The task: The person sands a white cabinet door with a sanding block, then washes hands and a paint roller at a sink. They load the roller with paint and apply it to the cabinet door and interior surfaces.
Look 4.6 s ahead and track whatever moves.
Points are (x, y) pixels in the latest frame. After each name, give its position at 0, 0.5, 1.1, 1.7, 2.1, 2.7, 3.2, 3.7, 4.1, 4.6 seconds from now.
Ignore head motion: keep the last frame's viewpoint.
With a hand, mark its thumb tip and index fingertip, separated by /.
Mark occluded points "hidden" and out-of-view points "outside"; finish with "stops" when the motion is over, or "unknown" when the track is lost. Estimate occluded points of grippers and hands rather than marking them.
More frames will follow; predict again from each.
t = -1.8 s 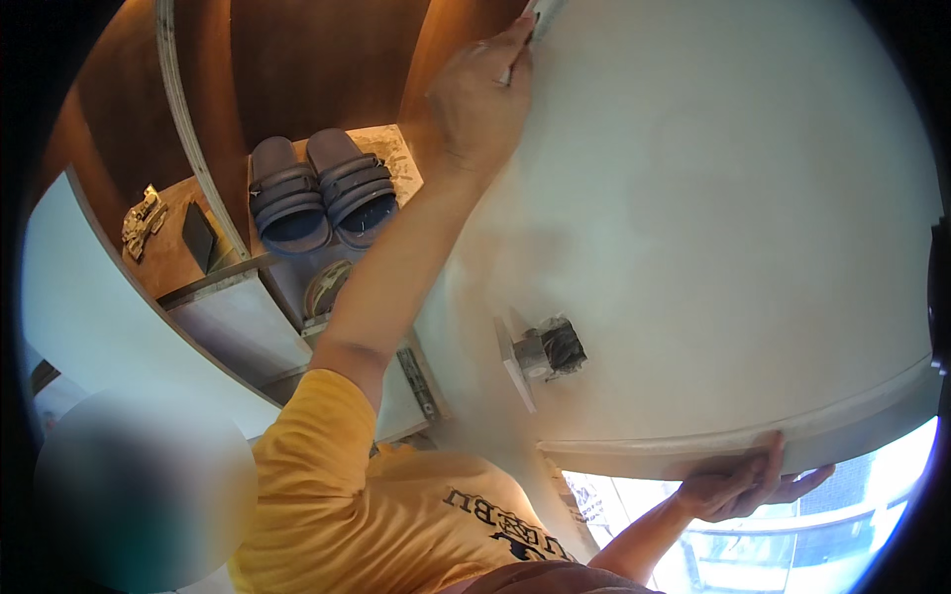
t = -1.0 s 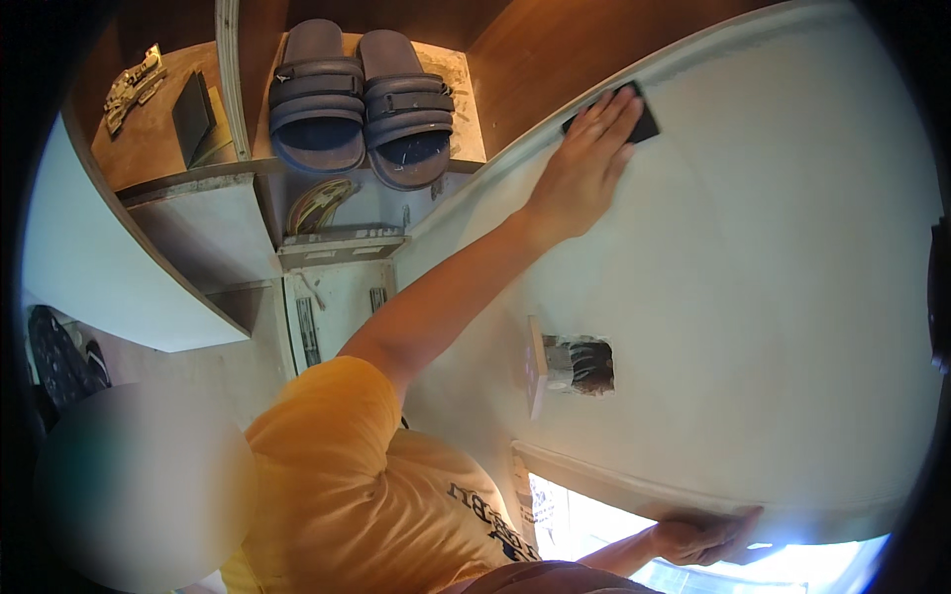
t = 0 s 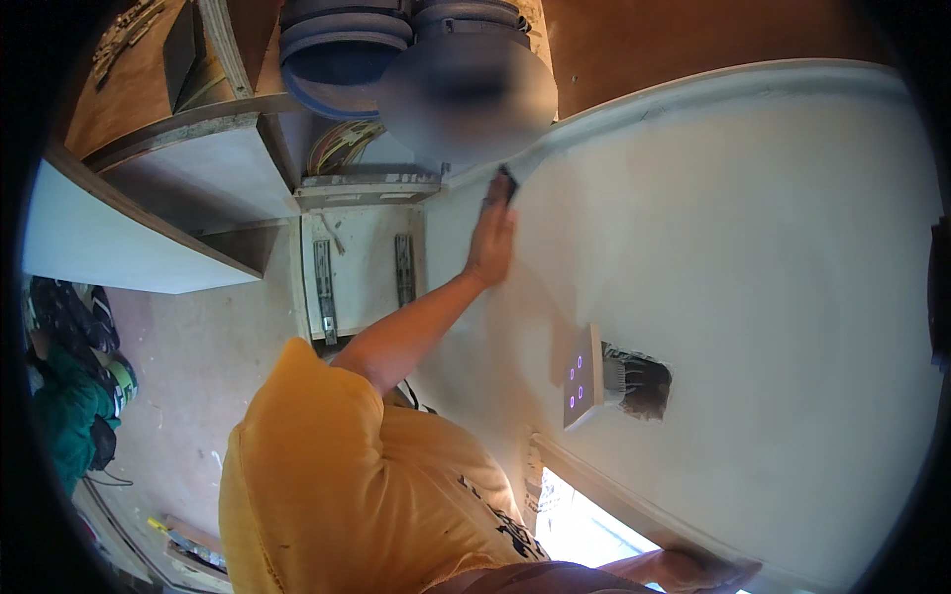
black sanding block: (505, 187) (468, 195) (484, 187) (513, 179) (535, 173) (464, 198) (461, 203) (583, 238) (618, 225) (645, 228)
left hand: (514, 214)/(504, 178) (472, 191)/(467, 180) (493, 186)/(488, 171) (522, 182)/(512, 163) (548, 181)/(539, 155) (465, 205)/(463, 184) (465, 214)/(462, 191) (574, 294)/(600, 253) (603, 285)/(631, 243) (621, 279)/(659, 262)
right hand: (741, 551)/(759, 565) (730, 550)/(754, 569) (729, 539)/(757, 563) (723, 537)/(754, 562) (721, 531)/(756, 556) (722, 523)/(762, 548) (724, 522)/(763, 554) (727, 557)/(752, 575) (726, 565)/(750, 579) (732, 567)/(767, 562)

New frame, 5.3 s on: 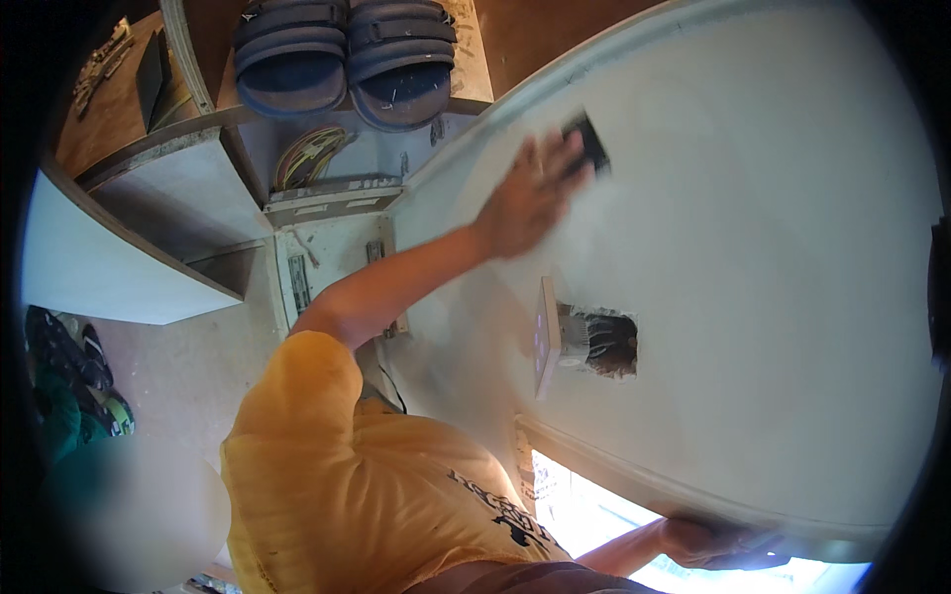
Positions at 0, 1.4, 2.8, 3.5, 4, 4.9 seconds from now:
black sanding block: (581, 148) (729, 338) (465, 495) (440, 524) (353, 536) hidden
left hand: (566, 206)/(593, 172) (688, 332)/(717, 375) (407, 517)/(405, 480) (420, 535)/(436, 522) (349, 539)/(341, 522) unknown
right hand: (747, 517)/(777, 527) (740, 541)/(773, 535) (592, 583)/outside (453, 532)/(431, 503) (370, 551)/(340, 526) unknown

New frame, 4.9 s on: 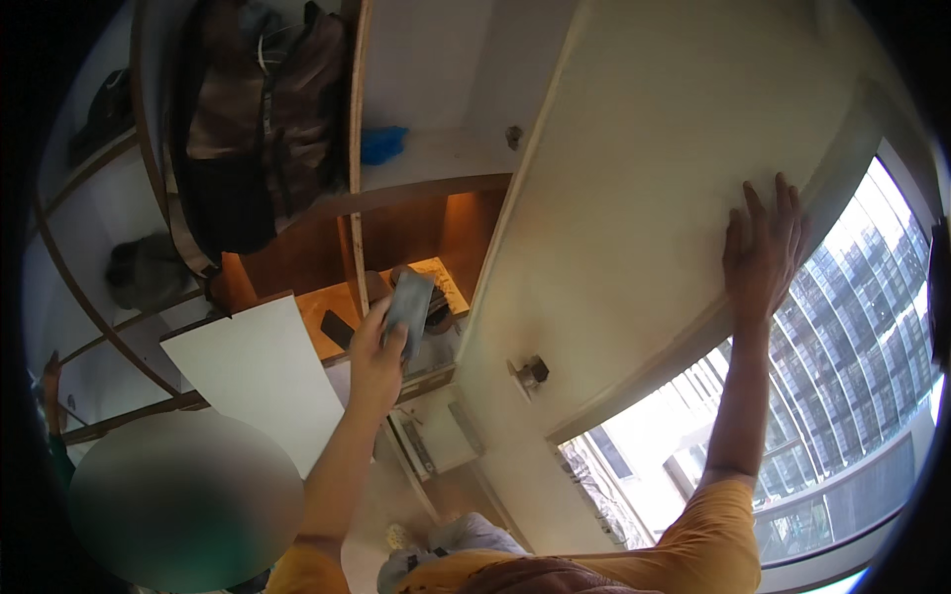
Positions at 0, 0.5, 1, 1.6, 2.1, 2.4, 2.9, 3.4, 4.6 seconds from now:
black sanding block: (407, 312) (576, 90) (587, 65) (601, 19) (594, 46) (605, 7) outside outside (623, 53)
left hand: (401, 324)/(395, 295) (560, 124)/(577, 82) (586, 94)/(592, 59) (611, 38)/(607, 10) (603, 68)/(600, 35) (618, 25)/outside outside outside (632, 83)/(634, 47)
right hand: (746, 214)/(753, 185) (742, 219)/(745, 194) (765, 187)/(786, 160) (759, 182)/(784, 156) (763, 185)/(788, 161) (764, 188)/(788, 162) stops

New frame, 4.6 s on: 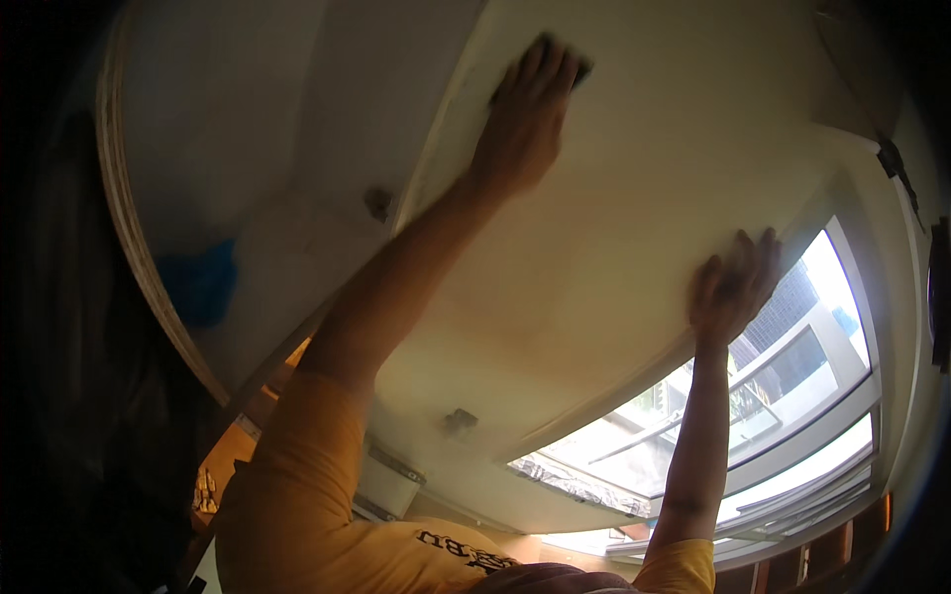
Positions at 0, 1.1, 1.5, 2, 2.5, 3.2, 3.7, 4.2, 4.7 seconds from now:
black sanding block: (545, 68) (621, 123) (511, 411) (504, 512) (702, 292) (673, 173) (549, 337) (451, 444) (460, 458)
left hand: (554, 111)/(565, 63) (603, 164)/(637, 123) (502, 423)/(520, 403) (493, 513)/(494, 499) (414, 482)/(408, 480) (343, 510)/(340, 508) (332, 544)/(333, 547) (364, 592)/(368, 593) (394, 592)/(395, 588)
right hand: (718, 257)/(745, 232) (695, 282)/(720, 248) (579, 401)/(590, 370) (512, 515)/(480, 478) (682, 312)/(712, 266) (620, 213)/(667, 167) (663, 260)/(658, 225) (479, 454)/(452, 452) (466, 474)/(452, 468)

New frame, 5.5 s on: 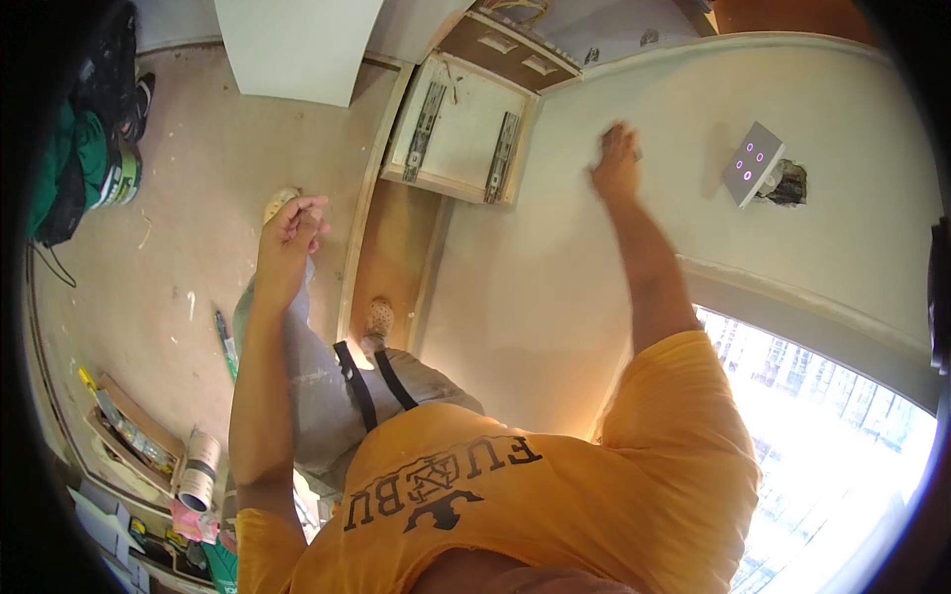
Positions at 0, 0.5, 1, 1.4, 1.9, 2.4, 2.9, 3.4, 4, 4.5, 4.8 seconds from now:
black sanding block: (618, 141) (591, 145) (518, 227) (510, 225) (510, 233) (486, 308) (500, 278) (486, 399) (522, 308) stops
left hand: (318, 217)/(325, 209) (327, 271)/(334, 262) (325, 292)/(329, 285) (337, 299)/(339, 294) (330, 293)/(331, 287) (317, 293)/(317, 285) (332, 296)/(335, 284) (318, 284)/(314, 298) (304, 444)/(307, 442) (373, 489)/(369, 483) (351, 516)/(344, 513)
right hand: (591, 168)/(606, 132) (567, 172)/(577, 140) (497, 251)/(501, 224) (494, 246)/(496, 221) (497, 249)/(497, 226) (480, 337)/(475, 306) (492, 312)/(488, 286) (476, 408)/(475, 394) (506, 326)/(509, 313) (512, 328)/(516, 316) (506, 324)/(509, 310)

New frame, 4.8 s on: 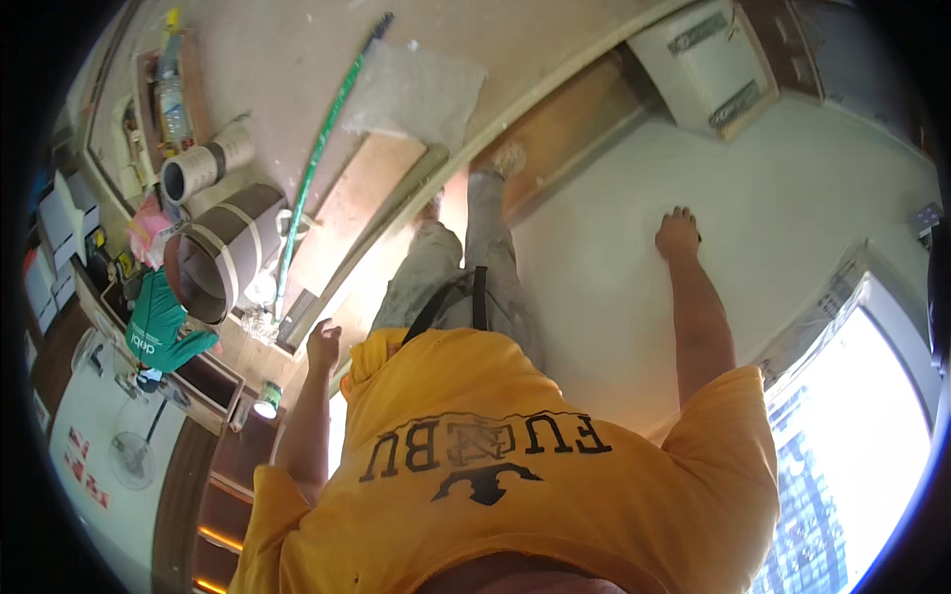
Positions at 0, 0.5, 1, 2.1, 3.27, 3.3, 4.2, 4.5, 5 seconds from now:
black sanding block: (684, 229) (558, 297) (588, 261) (697, 267) (564, 132) (580, 134) outside hidden hidden
left hand: (336, 332)/(329, 325) (330, 367)/(333, 364) (316, 373)/(321, 371) (340, 371)/(346, 365) (313, 301)/(315, 294) (311, 296)/(313, 290) (362, 298)/(370, 292) (379, 320)/(379, 313) (419, 375)/(423, 370)
right hand: (665, 229)/(671, 219) (541, 315)/(552, 284) (566, 279)/(577, 254) (684, 279)/(690, 257) (583, 142)/(576, 127) (598, 140)/(593, 126) outside (555, 109)/(561, 115) (356, 208)/(361, 192)

